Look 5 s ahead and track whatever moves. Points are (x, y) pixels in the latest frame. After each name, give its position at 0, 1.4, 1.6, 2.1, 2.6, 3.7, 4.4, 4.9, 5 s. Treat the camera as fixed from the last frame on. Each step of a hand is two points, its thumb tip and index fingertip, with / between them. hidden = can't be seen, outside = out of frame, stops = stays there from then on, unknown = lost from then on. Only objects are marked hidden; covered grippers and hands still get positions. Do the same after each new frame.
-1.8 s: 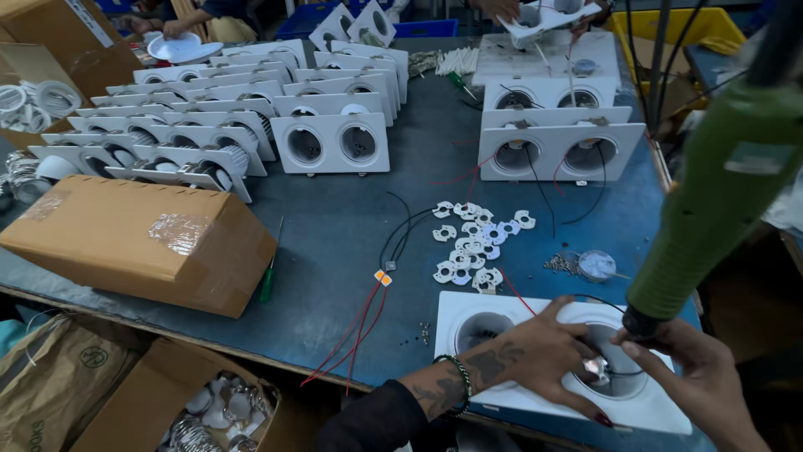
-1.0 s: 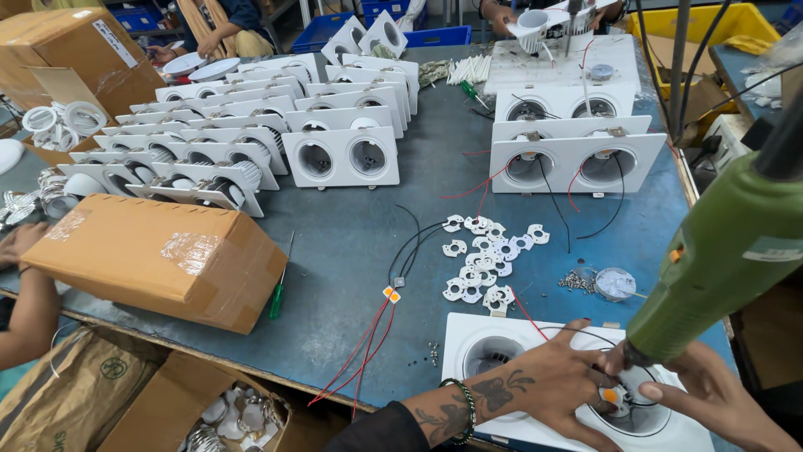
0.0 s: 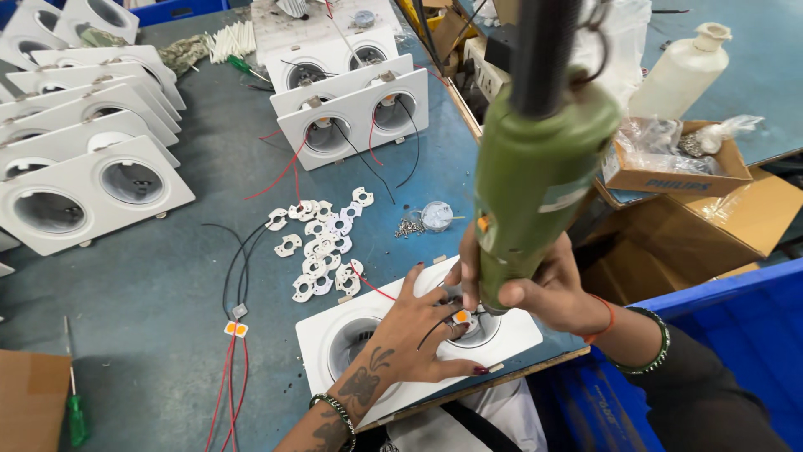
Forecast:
green electric screwdriver: (529, 188) (570, 225) (561, 230) (546, 235) (545, 240) (645, 85) (406, 256) stops
white twin downlight housing: (418, 339) (422, 319) (423, 320) (421, 319) (424, 318) (429, 318) (435, 326) stops
left hand: (479, 377)/(465, 329) (501, 359)/(470, 315) (501, 359)/(471, 316) (504, 360)/(472, 315) (508, 360)/(479, 315) (474, 351)/(456, 292) (493, 378)/(454, 307) (497, 374)/(459, 301) (495, 374)/(460, 300)
right hand: (506, 286)/(470, 238) (558, 270)/(523, 233) (558, 271)/(519, 235) (534, 272)/(506, 240) (539, 284)/(506, 247) (635, 132)/(624, 79) (479, 282)/(470, 276) (479, 298)/(488, 292) (476, 297)/(488, 293)

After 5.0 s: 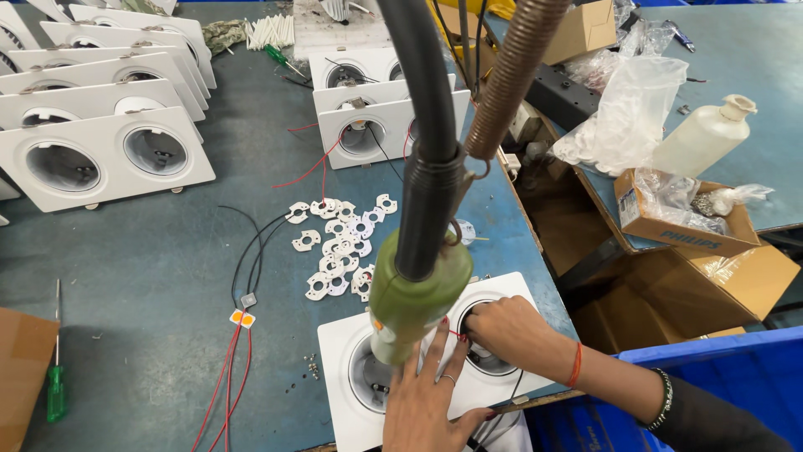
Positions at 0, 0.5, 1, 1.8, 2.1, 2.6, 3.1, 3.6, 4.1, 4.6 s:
green electric screwdriver: (414, 289) (414, 289) (414, 289) (414, 289) (414, 289) (414, 289) (414, 289) (414, 289) (488, 241) (521, 244)
white twin downlight housing: (433, 360) (432, 358) (430, 354) (416, 348) (401, 345) (390, 345) (397, 350) (423, 353) stops
left hand: (486, 417)/(461, 338) (487, 413)/(461, 339) (483, 411)/(462, 336) (460, 410)/(439, 344) (428, 391)/(417, 345) (402, 375)/(401, 349) (410, 382)/(414, 351) (409, 408)/(450, 339) stops
right hand: (474, 336)/(485, 333) (473, 340)/(483, 332) (473, 337)/(482, 333) (527, 304)/(525, 298) (517, 308)/(512, 300) (494, 300)/(489, 295) (492, 296)/(491, 294) (528, 276)/(518, 268) (460, 329)/(452, 314) (475, 346)/(463, 324)

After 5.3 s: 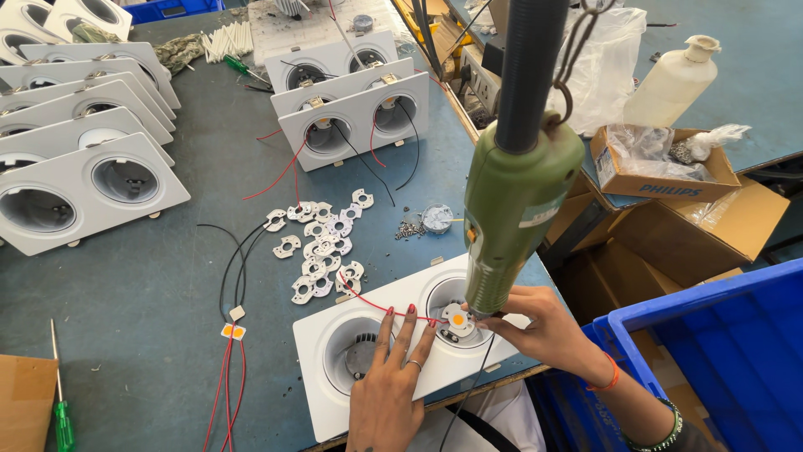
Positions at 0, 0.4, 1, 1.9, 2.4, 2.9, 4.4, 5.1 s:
green electric screwdriver: (512, 211) (518, 202) (472, 220) (503, 251) (485, 255) (453, 267) (533, 175) (445, 204)
white twin downlight housing: (404, 342) (406, 340) (413, 345) (407, 342) (406, 344) (403, 344) (407, 325) (389, 319)
left hand: (406, 397)/(437, 320) (407, 395)/(435, 319) (408, 391)/(434, 318) (409, 400)/(438, 321) (411, 400)/(438, 320) (411, 392)/(440, 319) (418, 391)/(397, 332) (357, 386)/(325, 347)
right hand: (482, 328)/(471, 309) (478, 323)/(467, 303) (472, 300)/(431, 249) (527, 288)/(478, 243) (525, 290)/(468, 252) (497, 305)/(451, 264) (481, 253)/(507, 199) (457, 263)/(449, 247)

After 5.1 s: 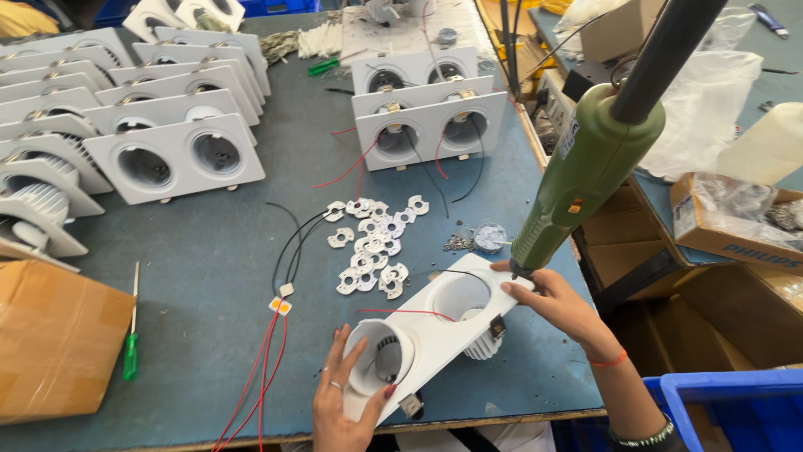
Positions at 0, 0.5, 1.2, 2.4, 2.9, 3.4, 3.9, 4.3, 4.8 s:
white twin downlight housing: (427, 329) (455, 368) (482, 364) (500, 364) (499, 332) (490, 334) stops
LED chip with red and black wires: (286, 290) (286, 290) (286, 290) (286, 290) (286, 290) (286, 290) (286, 290) (269, 274) (259, 285)
left hand: (384, 387)/(361, 341) (374, 366)/(351, 342) (395, 331)/(380, 298) (410, 369)/(390, 337) (408, 325)/(396, 298) (370, 336)/(354, 307) (286, 284)/(274, 284) (273, 266)/(264, 270) (262, 287)/(264, 281)
right hand: (503, 287)/(497, 270) (557, 340)/(550, 297) (579, 334)/(587, 301) (585, 329)/(609, 289) (581, 311)/(603, 272) (601, 310)/(635, 249) (566, 260)/(611, 183) (531, 200)/(524, 160) (375, 250)/(354, 243)

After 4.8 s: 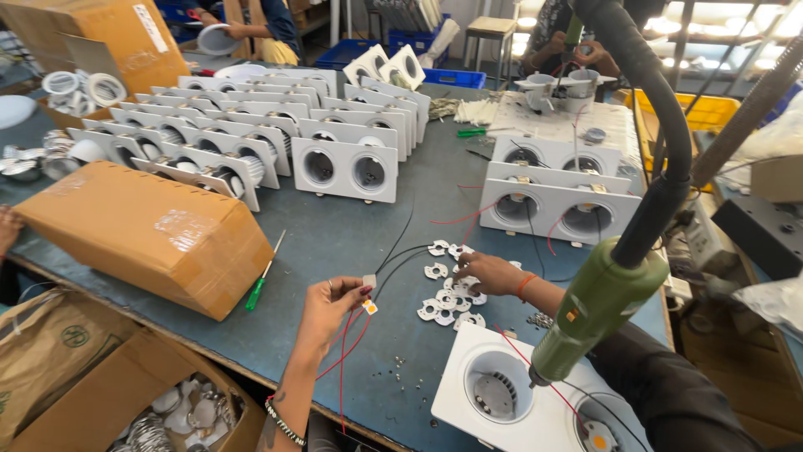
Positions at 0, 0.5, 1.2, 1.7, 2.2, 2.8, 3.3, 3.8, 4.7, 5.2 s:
LED chip with red and black wires: (369, 281) (414, 257) (442, 256) (448, 254) (399, 263) (420, 277) (434, 282) (431, 286) (466, 285) (470, 275)
white plastic LED holder: (462, 255) (427, 252) (446, 260) (450, 257) (398, 266) (418, 279) (431, 285) (428, 288) (464, 287) (469, 279)
thin paste applicator stick: hidden hidden hidden hidden hidden hidden hidden (622, 342) (557, 283) (520, 249)
left hand: (369, 284)/(372, 280) (415, 258)/(414, 254) (444, 267)/(442, 259) (445, 260)/(443, 250) (392, 272)/(390, 264) (410, 285)/(409, 277) (423, 291)/(423, 284) (421, 293)/(421, 286) (456, 290)/(459, 285) (464, 281)/(469, 278)
right hand: (464, 296)/(448, 282) (433, 254)/(432, 253) (457, 252)/(448, 253) (461, 253)/(456, 250) (578, 328)/(583, 311) (613, 347)/(611, 347) (617, 356)/(612, 341) (619, 348)/(611, 343) (616, 287)/(606, 285) (538, 253)/(530, 252)

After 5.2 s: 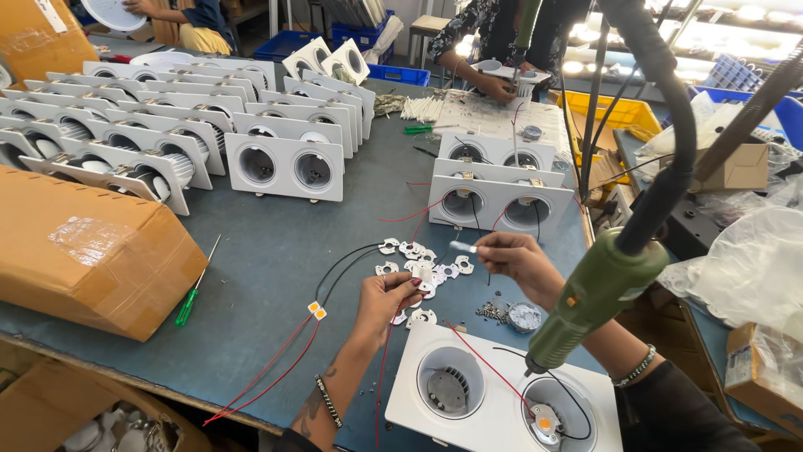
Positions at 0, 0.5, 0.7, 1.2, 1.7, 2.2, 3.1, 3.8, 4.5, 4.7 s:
LED chip with red and black wires: (420, 274) (427, 274) (426, 274) (426, 277) (431, 276) (434, 276) (363, 287) (310, 323) (365, 449) outside
white plastic LED holder: (420, 277) (429, 278) (427, 276) (426, 280) (431, 278) (433, 279) (363, 288) (310, 325) (363, 447) outside
thin paste applicator stick: (467, 247) (444, 270) (441, 272) (439, 278) (449, 273) (459, 267) hidden hidden (517, 322) (517, 322)
left hand: (415, 281)/(420, 277) (419, 282)/(424, 280) (418, 281)/(423, 278) (415, 283)/(421, 280) (423, 281)/(426, 277) (425, 283)/(429, 278) (351, 297)/(356, 292) (298, 338)/(305, 325) outside/(354, 446) outside/(369, 451)
right hand: (484, 250)/(477, 248) (456, 274)/(451, 271) (458, 282)/(451, 274) (461, 295)/(446, 282) (464, 280)/(458, 272) (481, 277)/(475, 270) (547, 324)/(540, 310) (560, 326)/(564, 292) outside/(380, 435) outside

